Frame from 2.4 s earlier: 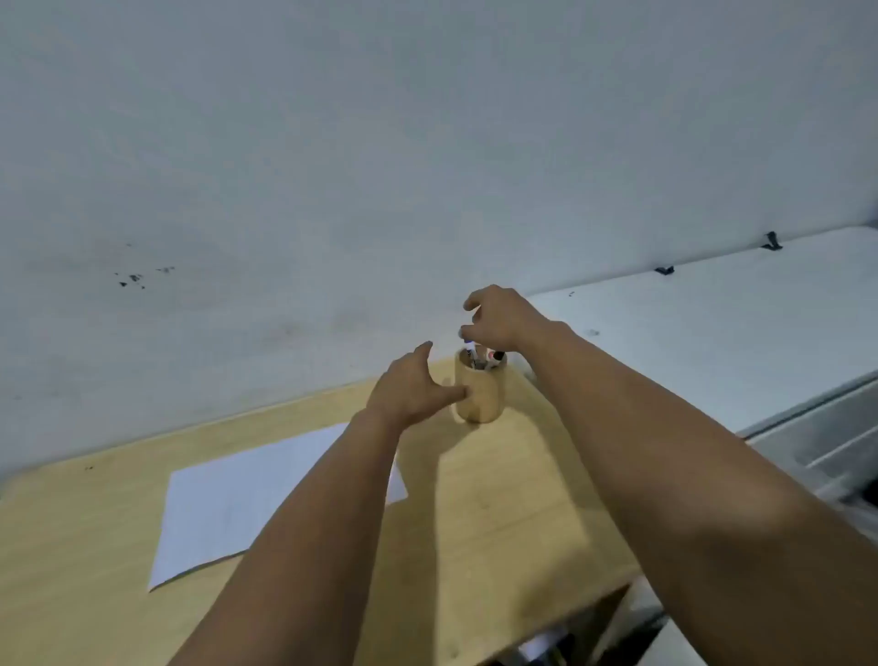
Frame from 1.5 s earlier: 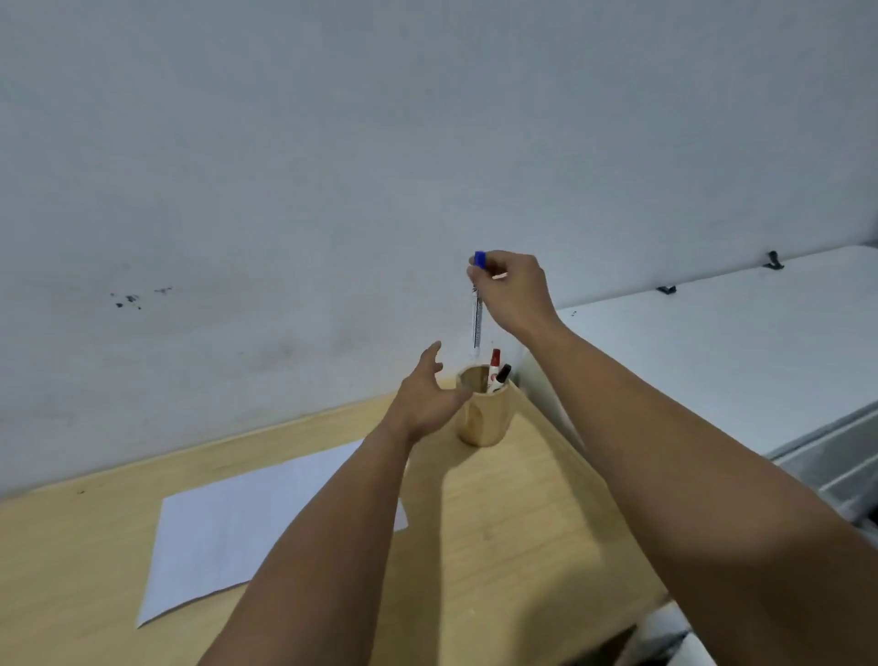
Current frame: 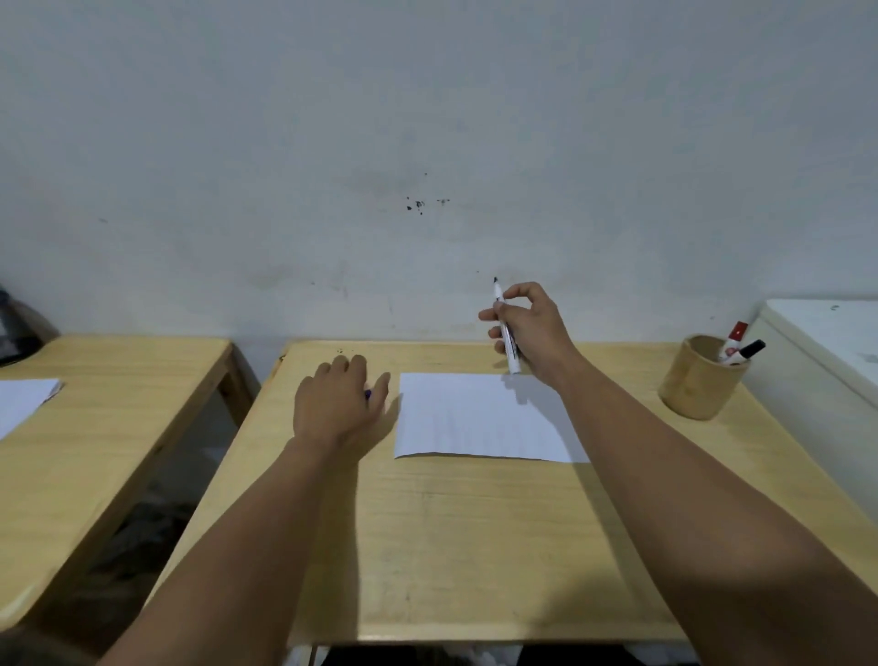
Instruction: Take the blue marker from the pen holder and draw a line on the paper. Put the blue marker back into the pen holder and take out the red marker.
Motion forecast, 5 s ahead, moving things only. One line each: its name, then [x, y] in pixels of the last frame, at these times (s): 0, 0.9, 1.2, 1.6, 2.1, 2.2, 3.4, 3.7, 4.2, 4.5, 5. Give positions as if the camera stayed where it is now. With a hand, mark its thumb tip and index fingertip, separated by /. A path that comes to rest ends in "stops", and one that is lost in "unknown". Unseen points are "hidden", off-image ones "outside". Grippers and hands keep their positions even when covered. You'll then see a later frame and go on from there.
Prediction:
blue marker: [505, 327] [451, 374] [447, 367] [443, 372] [439, 374] [438, 374] [460, 348] [494, 340] [587, 330] [729, 283] [710, 346]
blue marker cap: [368, 394] [362, 395] [362, 395] [362, 395] [362, 395] [362, 395] [407, 339] [452, 326] [576, 292] [741, 239] [715, 321]
left hand: [386, 381]/[362, 388] [423, 451]/[405, 430] [422, 449]/[397, 408] [421, 449]/[396, 409] [422, 449]/[397, 408] [422, 448]/[397, 408] [405, 332]/[408, 334] [450, 321]/[453, 324] [583, 270]/[579, 276] [671, 325]/[629, 280] [733, 391]/[682, 336]
right hand: [498, 308]/[502, 302] [430, 360]/[421, 372] [415, 353]/[424, 377] [422, 367]/[423, 386] [417, 370]/[416, 387] [417, 373]/[417, 389] [479, 359]/[477, 351] [509, 351]/[508, 342] [584, 344]/[576, 326] [729, 294]/[722, 283] [716, 299]/[723, 319]

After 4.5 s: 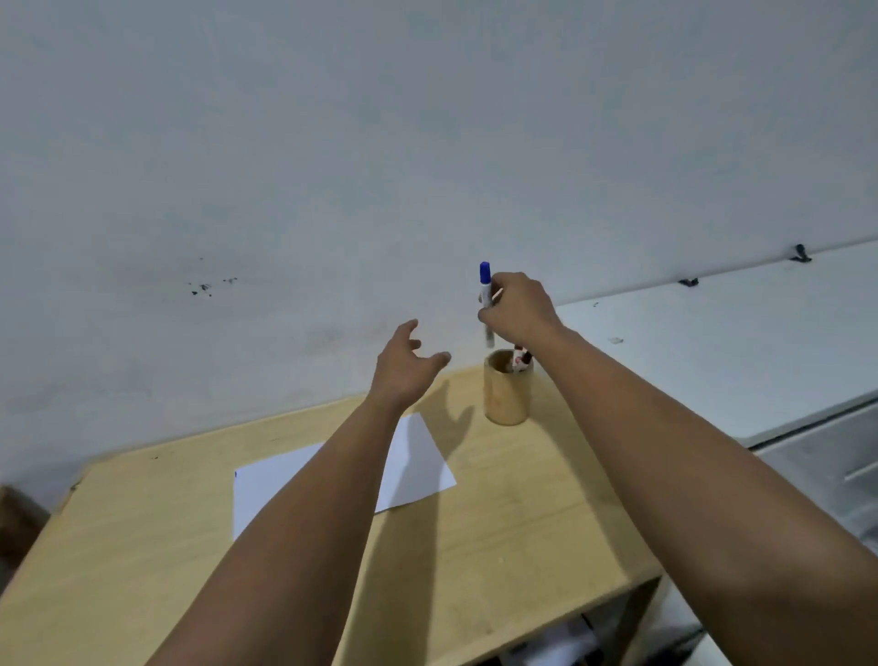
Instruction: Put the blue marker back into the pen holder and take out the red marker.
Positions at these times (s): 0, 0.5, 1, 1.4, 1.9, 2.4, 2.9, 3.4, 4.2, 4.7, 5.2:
blue marker: [487, 308] [498, 360] stops
red marker: [517, 360] [517, 360] [514, 361] [496, 274] [315, 357] [252, 392] [303, 389] [298, 349] [271, 447] [269, 449] [278, 405]
blue marker cap: [484, 272] [497, 339] [492, 348] stops
red marker cap: [517, 341] [515, 340] [514, 339] [496, 232] [272, 332] [238, 390] [207, 444] [177, 496] stops
left hand: [450, 353]/[416, 321] [522, 394]/[484, 356] [513, 396]/[489, 363] [469, 347]/[440, 324] [228, 309]/[246, 361] [102, 390]/[105, 444] [196, 486]/[172, 492] [245, 540]/[240, 502] [245, 537]/[217, 500] [242, 539]/[218, 503] [247, 539]/[222, 509]
right hand: [490, 316]/[486, 308] [492, 320]/[504, 335] [517, 354]/[526, 348] [486, 242]/[492, 243] [279, 349]/[276, 349] [240, 402]/[246, 399] [292, 396]/[294, 391] [287, 375]/[273, 352] [245, 452]/[259, 472] [244, 456]/[256, 474] [239, 394]/[252, 409]

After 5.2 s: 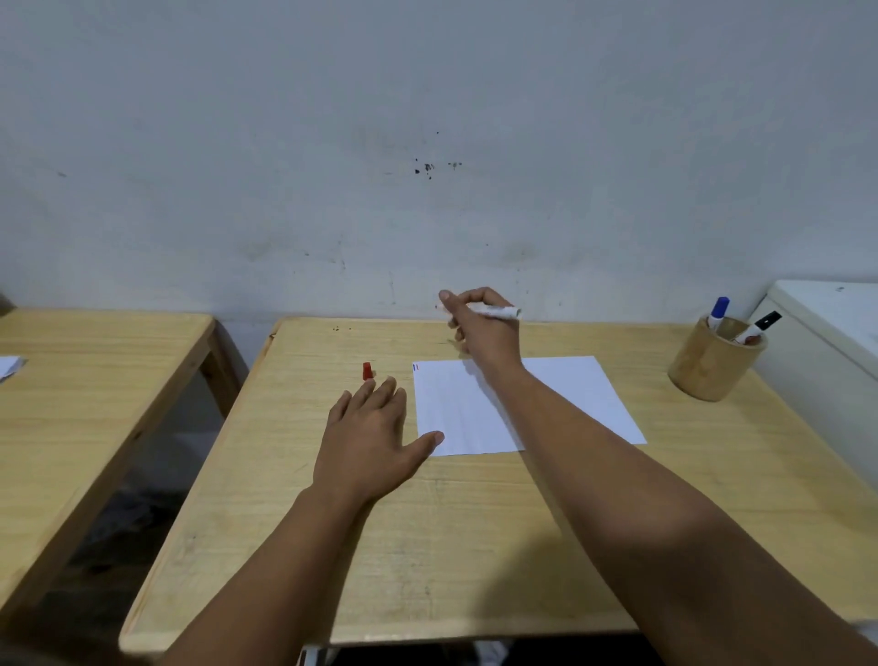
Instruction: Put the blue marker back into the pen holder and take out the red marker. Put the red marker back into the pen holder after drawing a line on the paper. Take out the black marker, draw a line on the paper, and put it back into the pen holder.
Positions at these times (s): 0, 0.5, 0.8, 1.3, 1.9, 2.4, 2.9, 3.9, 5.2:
red marker: [483, 310] [506, 311] [518, 322] [552, 307] [791, 247] [749, 309] [740, 323] stops
black marker: [755, 331] [755, 331] [755, 331] [755, 331] [755, 331] [766, 326] [778, 321] [469, 318] [463, 335]
red marker cap: [368, 371] [403, 334] [428, 307] [510, 291] [807, 198] [757, 277] [750, 308] stops
black marker cap: [768, 320] [768, 320] [768, 320] [768, 320] hidden hidden [801, 303] [440, 309] [394, 377]
left hand: [440, 431]/[405, 395] [372, 364]/[376, 361] [425, 296]/[426, 302] [511, 274]/[506, 285] [717, 279]/[689, 267] [757, 372]/[705, 323] [755, 364]/[707, 322] [433, 269]/[418, 323] [418, 411]/[394, 388]
right hand: [447, 289]/[454, 308] [503, 309]/[504, 306] [525, 317]/[519, 311] [573, 315]/[568, 304] [792, 246]/[783, 235] [746, 311]/[743, 307] [776, 331]/[809, 333] [457, 322]/[449, 319] [436, 317]/[436, 346]

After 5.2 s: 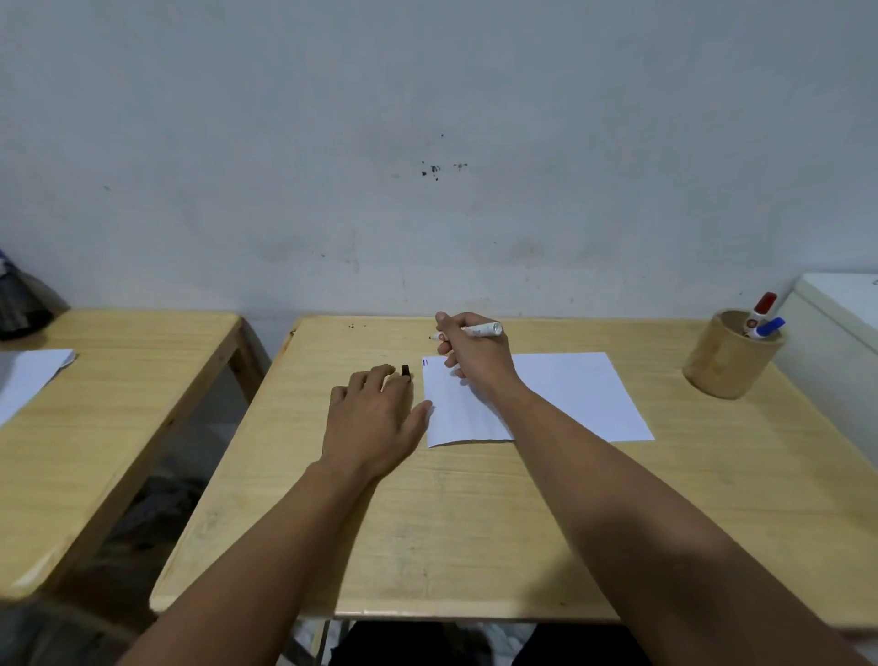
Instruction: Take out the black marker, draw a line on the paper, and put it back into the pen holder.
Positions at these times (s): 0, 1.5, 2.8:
black marker: [468, 331] [492, 323] [626, 298]
black marker cap: [405, 371] [405, 371] [571, 270]
left hand: [423, 404]/[403, 381] [444, 432]/[387, 382] [568, 269]/[574, 275]
right hand: [441, 313]/[442, 342] [455, 306]/[469, 323] [621, 303]/[631, 300]

